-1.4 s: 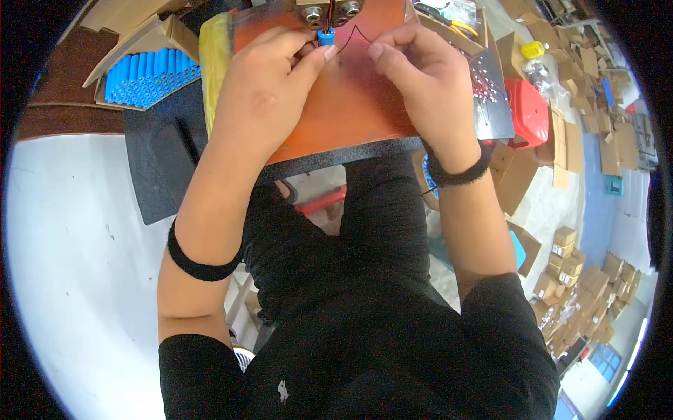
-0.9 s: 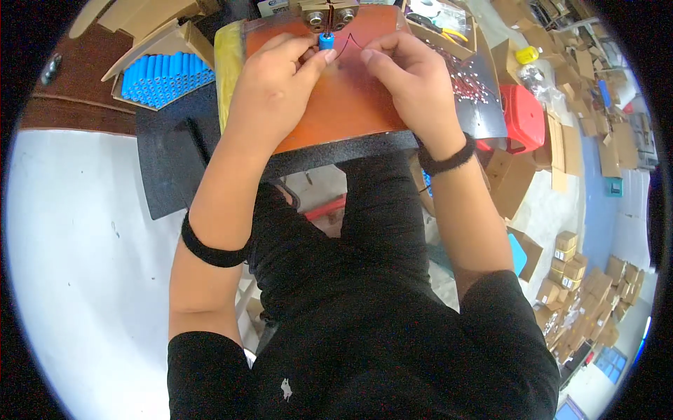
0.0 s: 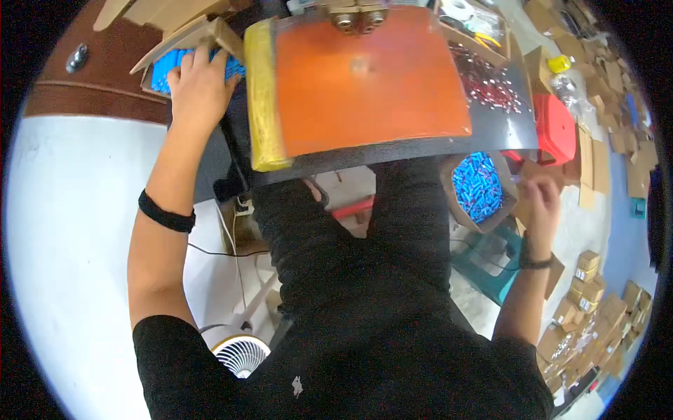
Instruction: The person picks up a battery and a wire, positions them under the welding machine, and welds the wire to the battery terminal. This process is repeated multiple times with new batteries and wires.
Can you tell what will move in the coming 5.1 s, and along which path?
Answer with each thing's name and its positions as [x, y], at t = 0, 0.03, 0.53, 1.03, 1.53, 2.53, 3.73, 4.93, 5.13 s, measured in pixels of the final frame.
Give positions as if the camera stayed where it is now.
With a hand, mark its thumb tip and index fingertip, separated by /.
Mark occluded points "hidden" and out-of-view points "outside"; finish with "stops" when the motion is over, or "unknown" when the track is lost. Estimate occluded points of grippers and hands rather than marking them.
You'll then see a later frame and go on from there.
blue cylindrical battery: hidden hidden [189, 86] [317, 82] [344, 62] [349, 47] [350, 71] [350, 46] [349, 46]
red and black wire lead: hidden hidden hidden hidden [481, 79] [386, 46] [390, 48] [375, 41] [376, 41]
left hand: [227, 71]/[218, 55] [228, 70]/[219, 54] [195, 80]/[190, 66] [306, 91]/[315, 69] [348, 75]/[340, 53] [355, 65]/[339, 48] [354, 83]/[345, 62] [351, 61]/[332, 45] [352, 61]/[334, 46]
right hand: [529, 180]/[527, 179] [524, 183]/[523, 182] [520, 170]/[527, 161] [479, 84]/[481, 80] [497, 77]/[498, 73] [446, 93]/[454, 95] [416, 66]/[418, 60] [403, 52]/[414, 47] [403, 53]/[415, 47]

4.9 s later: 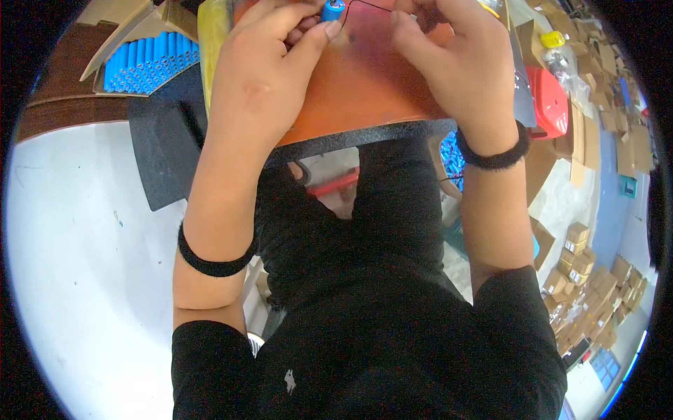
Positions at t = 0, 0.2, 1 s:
blue cylindrical battery: [332, 12] [331, 12] [526, 137]
red and black wire lead: [367, 4] [368, 5] [548, 140]
left hand: [334, 29]/[309, 12] [336, 30]/[312, 13] [181, 49]/[172, 37]
right hand: [404, 19]/[420, 13] [404, 20]/[419, 14] [559, 142]/[558, 140]

